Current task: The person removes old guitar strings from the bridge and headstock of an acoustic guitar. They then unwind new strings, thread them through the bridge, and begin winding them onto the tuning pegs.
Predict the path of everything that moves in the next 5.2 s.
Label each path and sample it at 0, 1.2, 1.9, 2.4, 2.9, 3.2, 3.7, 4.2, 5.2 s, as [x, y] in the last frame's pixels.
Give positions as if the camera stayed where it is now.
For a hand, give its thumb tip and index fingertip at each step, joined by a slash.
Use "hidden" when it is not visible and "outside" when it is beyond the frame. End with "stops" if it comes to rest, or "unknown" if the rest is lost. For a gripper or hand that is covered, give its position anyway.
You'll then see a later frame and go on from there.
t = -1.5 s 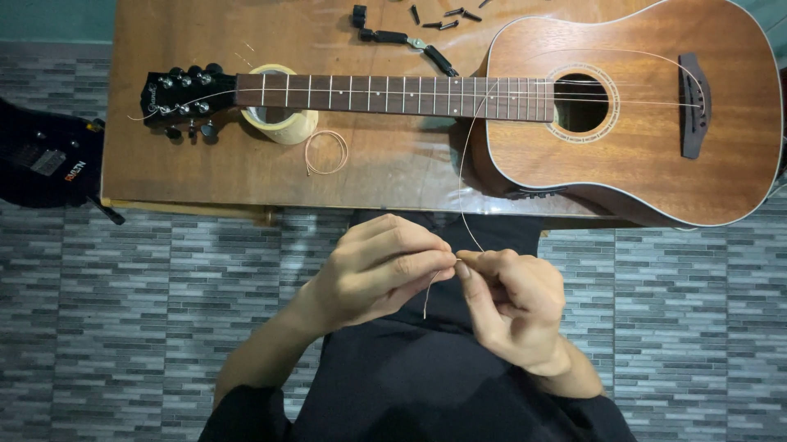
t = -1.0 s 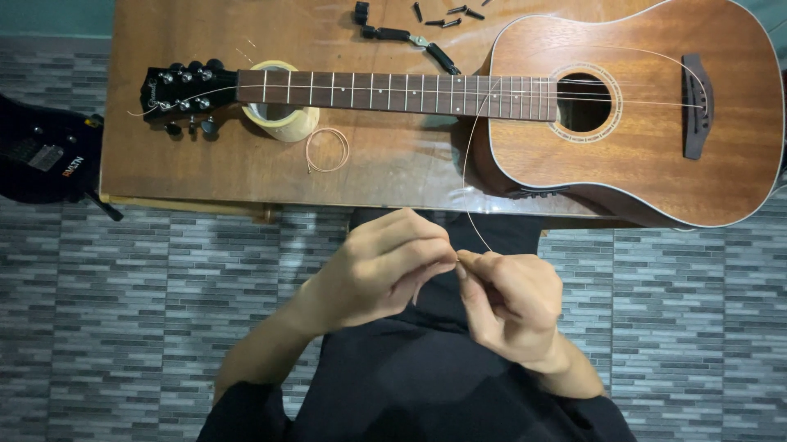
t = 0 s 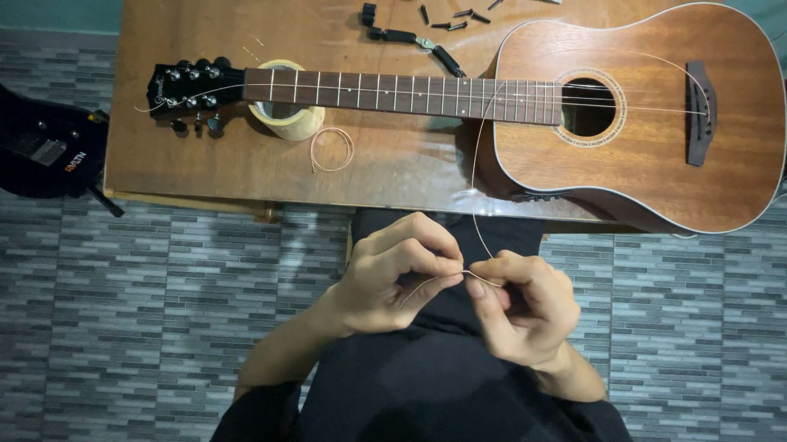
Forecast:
bronze guitar string: [475, 160] [453, 160] [460, 159] [407, 257] [375, 211] [392, 228] [443, 322] [416, 211] [449, 139]
left hand: [456, 277]/[446, 274] [460, 294]/[451, 291] [463, 276]/[466, 272] [44, 337]/[53, 309] [101, 276]/[114, 277] [137, 297]/[104, 273] [184, 237]/[167, 245] [260, 242]/[245, 224] [400, 196]/[409, 206]
right hand: [471, 278]/[481, 274] [471, 306]/[479, 302] [467, 279]/[466, 274] [476, 211]/[475, 200] [732, 125]/[728, 118] [743, 118]/[745, 123] [597, 250]/[586, 247] [558, 291]/[561, 287] [535, 209]/[527, 218]

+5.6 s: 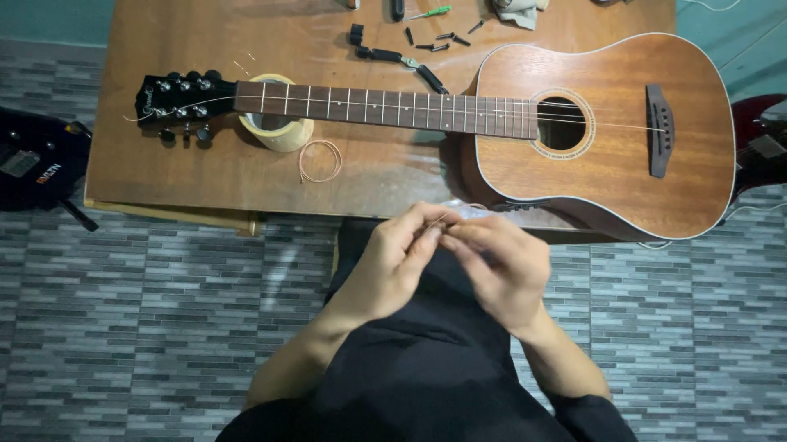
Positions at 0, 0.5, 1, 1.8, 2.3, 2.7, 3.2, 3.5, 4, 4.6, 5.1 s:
bronze guitar string: [448, 223] [461, 206] [448, 239] [445, 233] [436, 245] [443, 249] [444, 237] [449, 247] [457, 260] [372, 189] [419, 180]
left hand: [436, 226]/[460, 218] [451, 208]/[472, 214] [439, 223]/[445, 255] [437, 231]/[449, 218] [433, 223]/[438, 226] [445, 226]/[453, 237] [440, 225]/[445, 236] [446, 224]/[451, 240] [446, 233]/[449, 250] [344, 159]/[362, 174] [390, 182]/[405, 196]
right hand: [445, 235]/[447, 229] [441, 227]/[448, 218] [447, 223]/[447, 223] [459, 217]/[455, 219] [449, 236]/[450, 214] [463, 214]/[460, 217] [452, 229]/[449, 224] [476, 246]/[467, 238] [487, 236]/[474, 240] [464, 240]/[457, 252] [402, 220]/[398, 202]

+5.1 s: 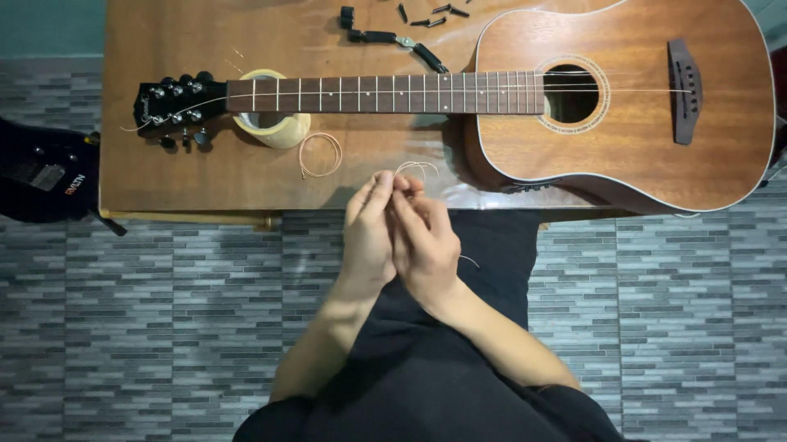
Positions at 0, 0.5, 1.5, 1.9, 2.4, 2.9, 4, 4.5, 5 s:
bronze guitar string: [416, 169] [424, 225] [366, 180] [401, 175] [411, 175] [428, 218] [425, 171] [422, 192] [427, 207]
left hand: [385, 174]/[403, 187] [408, 180]/[412, 212] [335, 156]/[349, 168] [395, 176]/[410, 182] [377, 169]/[388, 184] [413, 197]/[428, 216] [405, 192]/[423, 179] [414, 203]/[430, 194] [389, 177]/[388, 215]
right hand: [401, 213]/[395, 194] [431, 189]/[431, 203] [470, 240]/[464, 255] [412, 183]/[412, 183] [403, 230]/[401, 221] [430, 190]/[425, 199] [454, 202]/[453, 191] [443, 205]/[444, 196] [450, 194]/[438, 198]

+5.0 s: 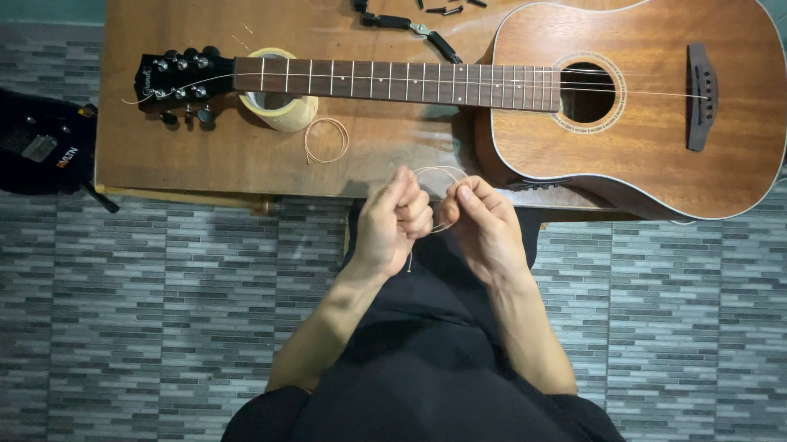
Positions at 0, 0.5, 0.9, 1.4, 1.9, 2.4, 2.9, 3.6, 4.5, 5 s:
bronze guitar string: [438, 199] [444, 199] [446, 205] [442, 213] [444, 206] [417, 168] [403, 173] [437, 201] [440, 197] [433, 193]
left hand: [402, 166]/[398, 205] [408, 170]/[413, 194] [412, 178]/[415, 199] [421, 187]/[418, 208] [415, 181]/[419, 201] [376, 152]/[383, 177] [370, 153]/[377, 176] [419, 177]/[434, 195] [419, 177]/[433, 194] [402, 177]/[416, 191]
right hand: [462, 187]/[448, 191] [478, 181]/[463, 173] [489, 177]/[467, 186] [533, 165]/[515, 175] [525, 172]/[568, 143] [411, 247]/[398, 264] [424, 246]/[419, 247] [461, 177]/[448, 184] [475, 179]/[469, 170] [452, 194]/[446, 196]

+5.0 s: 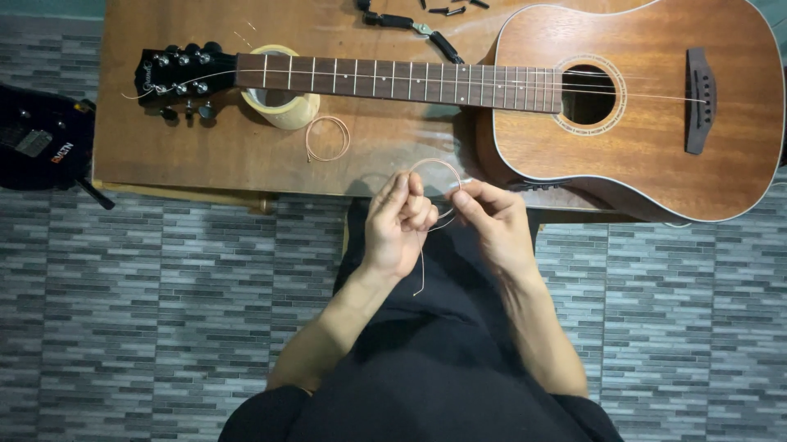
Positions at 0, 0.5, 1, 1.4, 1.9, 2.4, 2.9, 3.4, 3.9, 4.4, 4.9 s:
bronze guitar string: [434, 193] [437, 185] [434, 188] [446, 188] [435, 192] [442, 182] [439, 180] [450, 203] [462, 210] [469, 204] [470, 200]
left hand: [404, 177]/[417, 191] [403, 174]/[418, 188] [401, 179]/[418, 192] [427, 196]/[445, 216] [398, 185]/[417, 205] [414, 192]/[432, 212] [403, 183]/[419, 203] [427, 201]/[444, 225] [443, 211]/[453, 236] [437, 202]/[455, 224] [442, 208]/[459, 232]
right hand: [454, 194]/[448, 196] [463, 183]/[454, 187] [449, 194]/[449, 191] [448, 176]/[446, 174] [479, 197]/[470, 189] [445, 197]/[465, 181] [448, 186]/[464, 176] [499, 149]/[501, 136] [544, 145]/[546, 130] [480, 205]/[488, 198] [473, 190]/[478, 195]

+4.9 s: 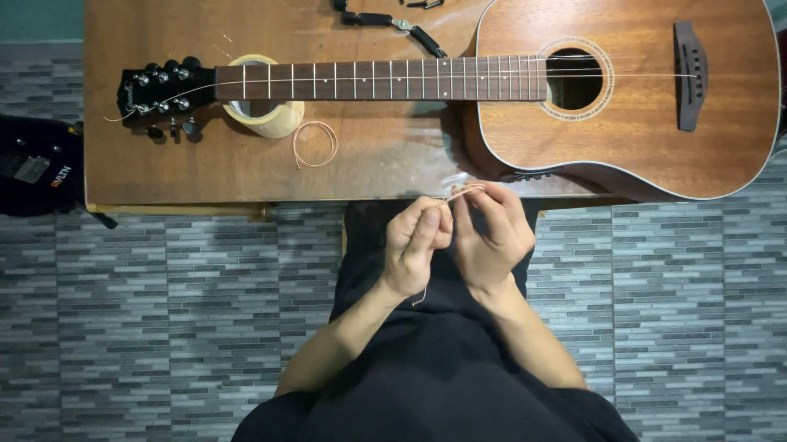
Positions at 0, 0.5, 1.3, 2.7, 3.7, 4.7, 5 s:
bronze guitar string: [457, 196] [455, 202] [450, 197] [431, 188] [442, 217] [439, 226] [448, 222]
left hand: [430, 207]/[450, 230] [418, 204]/[441, 227] [415, 207]/[439, 227] [404, 203]/[421, 224] [428, 189]/[440, 213] [428, 188]/[427, 223] [428, 189]/[440, 219]
right hand: [461, 186]/[465, 191] [458, 223]/[497, 166] [453, 229]/[475, 215] [440, 207]/[458, 189] [452, 203]/[444, 215] [481, 205]/[473, 179] [460, 206]/[459, 185]

